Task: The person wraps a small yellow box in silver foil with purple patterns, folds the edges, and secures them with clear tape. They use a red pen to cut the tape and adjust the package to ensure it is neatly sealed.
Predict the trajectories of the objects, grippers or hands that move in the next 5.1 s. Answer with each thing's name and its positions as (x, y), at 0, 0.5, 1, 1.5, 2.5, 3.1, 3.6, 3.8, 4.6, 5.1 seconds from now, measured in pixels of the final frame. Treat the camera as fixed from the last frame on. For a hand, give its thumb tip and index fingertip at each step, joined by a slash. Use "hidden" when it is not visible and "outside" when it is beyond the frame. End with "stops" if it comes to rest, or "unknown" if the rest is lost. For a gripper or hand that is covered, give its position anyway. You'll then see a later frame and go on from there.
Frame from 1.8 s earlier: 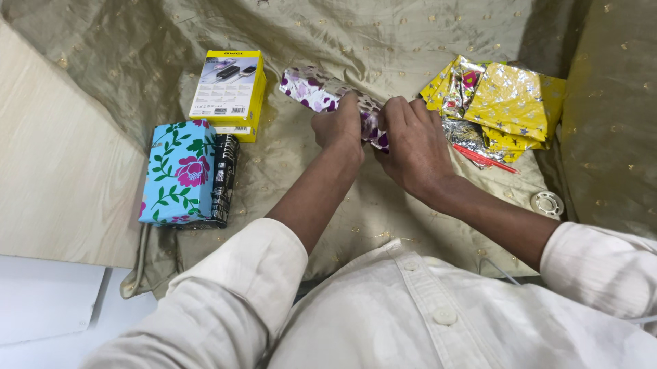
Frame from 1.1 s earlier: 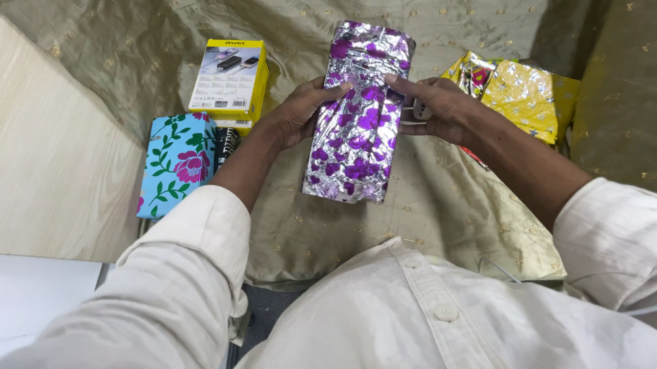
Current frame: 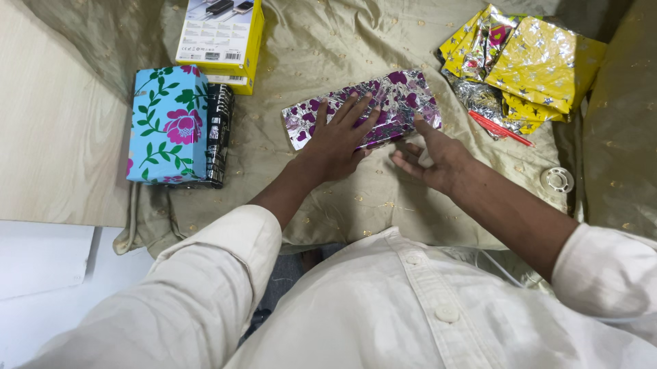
box wrapped in silver foil with purple hearts: (362, 115) (350, 120) stops
roll of clear tape with white core: (424, 158) (419, 134) (407, 136) (405, 132) (402, 139) (399, 137) (399, 136) (398, 135) (398, 135) (402, 130)
left hand: (365, 153)/(375, 109) (363, 151)/(390, 121) (375, 156)/(386, 126) (385, 156)/(389, 127) (395, 141)/(383, 127) (393, 139)/(384, 132) stops
right hand: (422, 119)/(414, 130) (421, 113)/(413, 117) (409, 118)/(401, 119) (400, 112)/(401, 115) (391, 113)/(393, 109) (385, 102)/(388, 101) (384, 108)/(391, 106) (384, 109)/(386, 103) (378, 99)/(392, 73) (388, 115)/(387, 111)

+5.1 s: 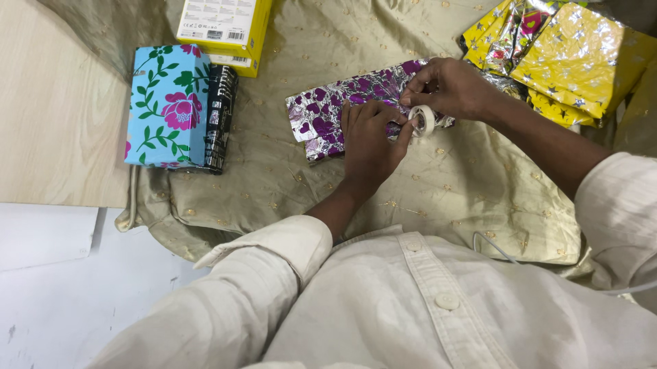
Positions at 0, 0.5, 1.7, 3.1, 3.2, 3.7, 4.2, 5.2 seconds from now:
roll of clear tape with white core: (422, 120) (420, 117) (411, 118) (411, 155) (411, 155) (411, 155) (410, 149) (423, 167)
red pen: (513, 126) (513, 126) (513, 126) (509, 125) (510, 126) (466, 138) (445, 161) (443, 189)
left hand: (412, 125)/(401, 123) (410, 148)/(401, 116) (399, 137)/(402, 106) (407, 139)/(403, 119) (407, 139)/(402, 120) (409, 141)/(405, 117) (399, 137)/(405, 115) (414, 138)/(403, 115)
right hand: (407, 103)/(406, 99) (410, 103)/(409, 100) (411, 117)/(410, 131) (515, 124)/(515, 111) (520, 132)/(517, 120) (451, 119)/(445, 133) (416, 153)/(415, 157) (431, 168)/(424, 173)

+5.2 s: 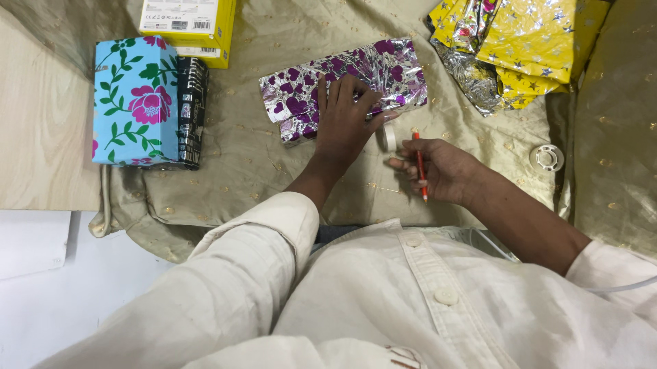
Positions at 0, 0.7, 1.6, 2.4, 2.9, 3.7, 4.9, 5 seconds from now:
box wrapped in silver foil with purple hearts: (343, 88) (343, 88) (343, 88) (343, 88) (343, 88) (343, 88) (357, 83) (355, 82)
red pen: (421, 166) (446, 68) (401, 78) (425, 80) (415, 62) (416, 61) (450, 66) (450, 66)
left hand: (390, 118)/(378, 97) (394, 118)/(380, 96) (387, 122)/(377, 98) (391, 124)/(382, 97) (396, 124)/(382, 96) (402, 135)/(388, 94) (313, 79)/(297, 55) (320, 105)/(298, 72)
right hand: (409, 147)/(403, 153) (430, 70)/(423, 78) (394, 88)/(396, 84) (417, 88)/(417, 88) (390, 109)/(424, 71) (389, 113)/(419, 72) (384, 108)/(377, 108) (385, 105)/(380, 103)

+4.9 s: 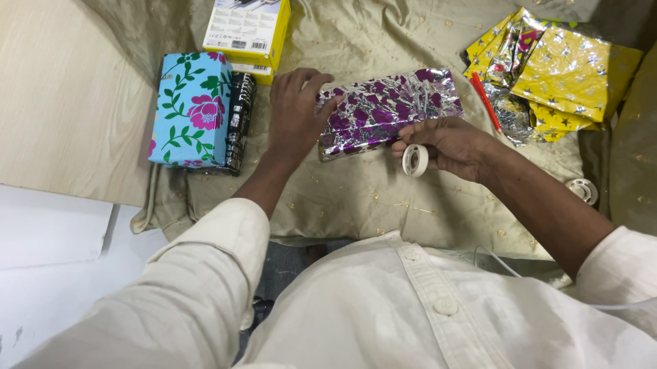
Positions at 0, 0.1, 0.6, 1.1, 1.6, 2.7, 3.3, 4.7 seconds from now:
roll of clear tape with white core: (415, 160) (413, 157) (379, 151) (361, 155) (369, 145) (362, 145) stops
left hand: (342, 101)/(330, 77) (347, 126)/(329, 93) (366, 121)/(360, 107) (366, 119)/(360, 116) (369, 107)/(361, 114) (355, 114)/(349, 108) (351, 118)/(343, 102) (355, 160)/(352, 135)
right hand: (410, 133)/(403, 133) (411, 131)/(406, 128) (381, 122)/(378, 125) (361, 132)/(364, 133) (364, 122)/(364, 138) (369, 126)/(357, 157) (362, 132)/(358, 159) (357, 129)/(360, 161)

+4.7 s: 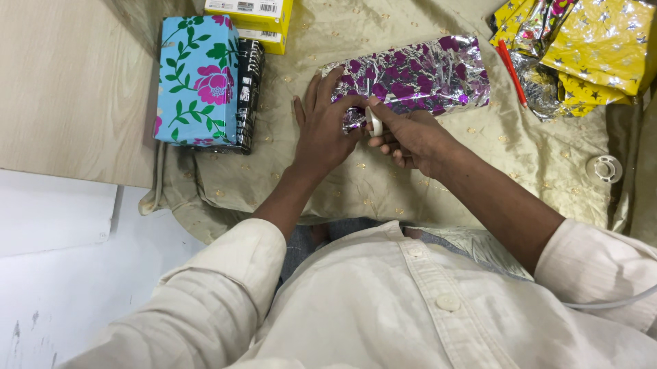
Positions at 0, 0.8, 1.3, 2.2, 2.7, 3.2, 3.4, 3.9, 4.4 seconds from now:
roll of clear tape with white core: (374, 121) (377, 140) (374, 136) (374, 136) (374, 136) (372, 130) (375, 131) (385, 126) (385, 126)
red pen: (512, 73) (512, 73) (506, 70) (406, 83) (395, 92) (385, 99) (382, 108) (413, 82) hidden
right hand: (370, 99)/(372, 133) (380, 134)/(376, 152) (508, 92)/(513, 88) (382, 109)/(385, 100) (376, 116)/(375, 106) (375, 119)/(371, 108) (379, 125)/(371, 113) (424, 97)/(428, 102) (483, 89)/(494, 80)

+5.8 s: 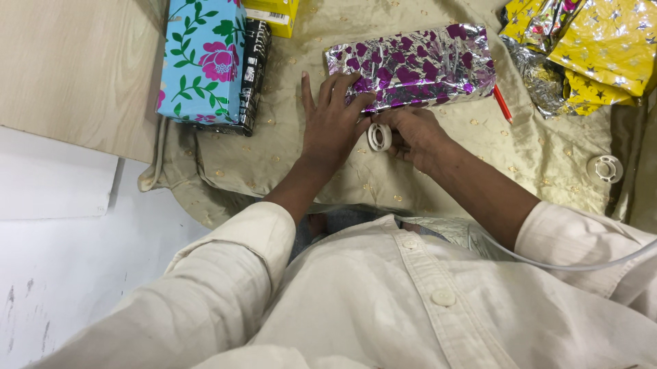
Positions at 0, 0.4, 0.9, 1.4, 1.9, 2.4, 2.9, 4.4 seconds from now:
box wrapped in silver foil with purple hearts: (411, 70) (411, 70) (411, 70) (411, 70) (410, 67) (412, 54) (427, 54) (412, 59)
roll of clear tape with white core: (380, 136) (380, 137) (373, 137) (417, 142) (457, 140) (502, 139) (554, 137) (554, 137)
left hand: (368, 124)/(372, 97) (356, 124)/(368, 99) (375, 112)/(368, 101) (371, 118)/(369, 83) (389, 118)/(383, 24) (394, 108)/(373, 21) (430, 87)/(369, 48) (395, 26)/(377, 13)
right hand: (377, 116)/(377, 119) (380, 116)/(377, 121) (379, 115)/(379, 124) (422, 121)/(418, 125) (533, 125)/(549, 118) (534, 120)/(582, 85) (436, 69)/(434, 69) outside/(477, 6)

